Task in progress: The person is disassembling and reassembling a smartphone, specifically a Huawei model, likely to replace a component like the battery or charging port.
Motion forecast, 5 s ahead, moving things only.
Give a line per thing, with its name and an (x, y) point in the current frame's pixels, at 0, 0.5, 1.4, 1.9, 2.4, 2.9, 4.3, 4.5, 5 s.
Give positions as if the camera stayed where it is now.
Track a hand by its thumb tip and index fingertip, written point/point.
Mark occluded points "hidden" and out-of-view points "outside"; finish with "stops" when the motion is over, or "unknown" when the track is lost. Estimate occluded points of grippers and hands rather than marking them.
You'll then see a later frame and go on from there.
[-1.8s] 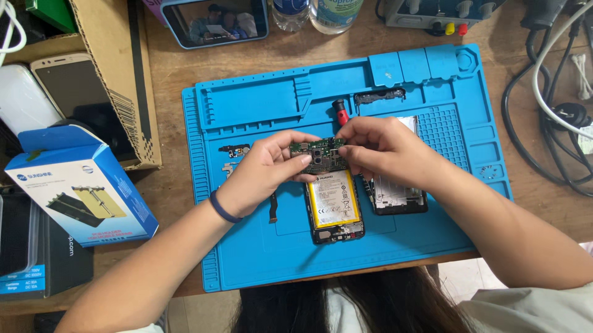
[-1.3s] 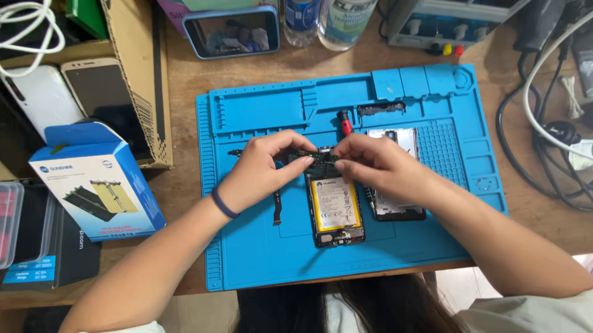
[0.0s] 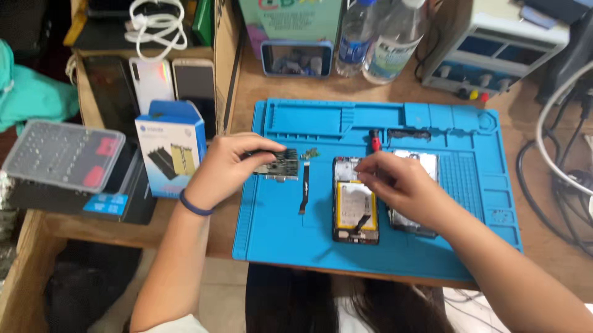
green phone motherboard: (276, 163) (272, 204) (281, 203) (282, 203) (278, 203) (277, 202) (302, 201) stops
left hand: (274, 155)/(285, 149) (277, 190)/(283, 185) (286, 188)/(291, 184) (283, 190)/(283, 171) (278, 213)/(272, 162) (272, 210)/(272, 164) (317, 205)/(312, 157) (313, 206)/(316, 164) (314, 207)/(325, 165)
right hand: (365, 177)/(358, 172) (360, 187)/(352, 182) (357, 192)/(348, 185) stops

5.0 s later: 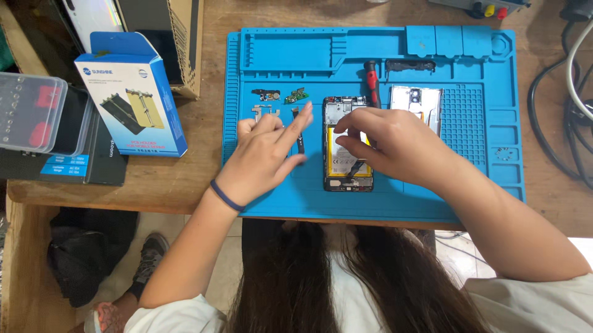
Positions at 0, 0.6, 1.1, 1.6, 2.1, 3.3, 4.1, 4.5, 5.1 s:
yellow-edged Huawei battery: (347, 154) (347, 154) (347, 154) (347, 154) (347, 154) (347, 154) (347, 154) (347, 154) (386, 82)
opened phone frame with flex cable: (347, 144) (347, 144) (347, 144) (347, 144) (347, 144) (348, 145) (348, 145) (350, 144) (352, 161)
left hand: (302, 156)/(311, 106) (307, 161)/(293, 86) (286, 109)/(292, 50) (288, 102)/(304, 62) (294, 103)/(298, 54) (330, 200)/(352, 110) (330, 197)/(350, 110) (347, 180)/(345, 110) (380, 69)/(375, 65)
right hand: (348, 139)/(339, 132) (347, 136)/(340, 130) (349, 134)/(344, 128) (358, 127)/(352, 121) (415, 68)/(417, 63) (373, 187)/(362, 118) (375, 123)/(367, 109) (380, 127)/(376, 106) (403, 103)/(414, 71)

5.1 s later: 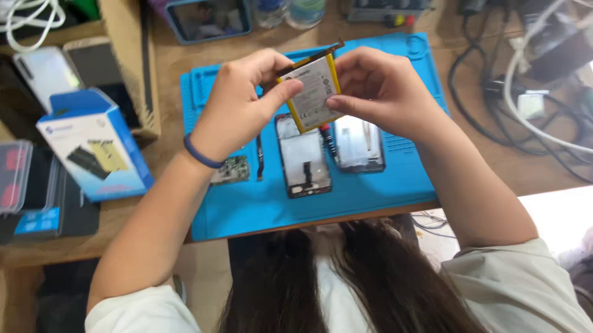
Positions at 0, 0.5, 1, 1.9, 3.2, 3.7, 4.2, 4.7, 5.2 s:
yellow-edged Huawei battery: (312, 92) (433, 120) (400, 120) (399, 120) (400, 109) stops
left hand: (301, 82)/(297, 79) (363, 175)/(387, 124) (355, 176)/(373, 120) (355, 178)/(370, 109) (288, 136)/(282, 105) (287, 137)/(284, 118) (298, 153)/(296, 131) (284, 160)/(280, 140) (295, 164)/(282, 123)
right hand: (328, 106)/(331, 78) (448, 126)/(460, 102) (417, 126)/(421, 110) (399, 142)/(403, 122) (325, 117)/(316, 107) (325, 118)/(317, 114) (326, 117)/(319, 115) (321, 128)/(319, 126) (337, 172)/(327, 156)

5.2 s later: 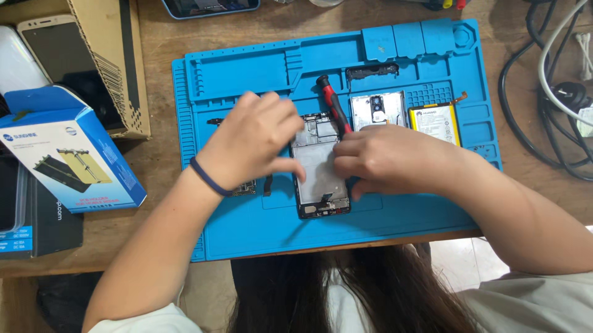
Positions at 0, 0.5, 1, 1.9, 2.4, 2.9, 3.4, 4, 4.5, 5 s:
opened phone frame with flex cable: (319, 166) (317, 167) (315, 162) (314, 154) (314, 136) (314, 125) stops
left hand: (307, 181)/(293, 131) (320, 141)/(292, 117) (330, 134)/(301, 113) (314, 91)/(306, 98) (313, 77)/(303, 81) (317, 84)/(306, 72) (315, 168)/(312, 128) (325, 146)/(309, 142) (311, 122)/(297, 117) (313, 142)/(307, 126)
right hand: (356, 194)/(345, 174) (333, 214)/(353, 210) (333, 210)/(349, 208) (341, 203)/(354, 206) (340, 181)/(351, 186) (335, 169)/(347, 169) (343, 126)/(359, 124) (335, 118)/(360, 127) (332, 119)/(362, 129) (335, 134)/(354, 137)

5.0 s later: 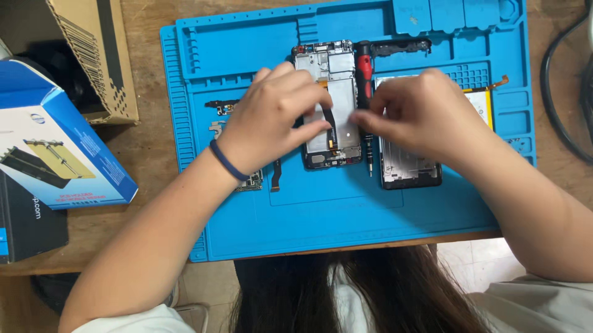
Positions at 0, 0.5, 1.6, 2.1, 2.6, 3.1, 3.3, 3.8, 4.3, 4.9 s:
left hand: (328, 129)/(324, 110) (327, 137)/(332, 129) (319, 129)/(330, 119) (311, 155)/(331, 116) (305, 170)/(330, 117) (316, 160)/(330, 115) (306, 172)/(329, 112) (315, 138)/(301, 138) (318, 164)/(316, 129) (316, 163)/(314, 130)
right hand: (355, 120)/(376, 123) (342, 158)/(340, 152) (365, 124)/(371, 114) (373, 117)/(376, 107) (357, 156)/(377, 148) (352, 170)/(377, 158) (350, 174)/(373, 159) (346, 179)/(377, 161) (350, 180)/(378, 162) (349, 176)/(353, 155)

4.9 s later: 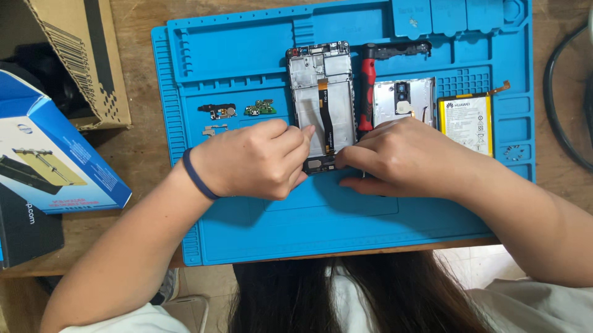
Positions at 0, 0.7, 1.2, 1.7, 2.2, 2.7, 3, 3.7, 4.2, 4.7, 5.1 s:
left hand: (311, 169)/(309, 136) (317, 195)/(313, 159) (326, 176)/(323, 154) (333, 176)/(325, 153) (325, 181)/(327, 149) (306, 184)/(300, 154) (313, 181)/(303, 160) (311, 172)/(303, 161) (310, 164)/(300, 162) (305, 154)/(304, 172) (312, 154)/(302, 171)
right hand: (343, 183)/(348, 161) (347, 178)/(343, 162) (355, 177)/(342, 166) (356, 173)/(342, 170) (360, 168)/(353, 158) (363, 166)/(354, 150) (349, 174)/(346, 155) (347, 176)/(345, 157) (341, 173)/(348, 148) (339, 163)/(350, 150) (339, 160)/(355, 153)

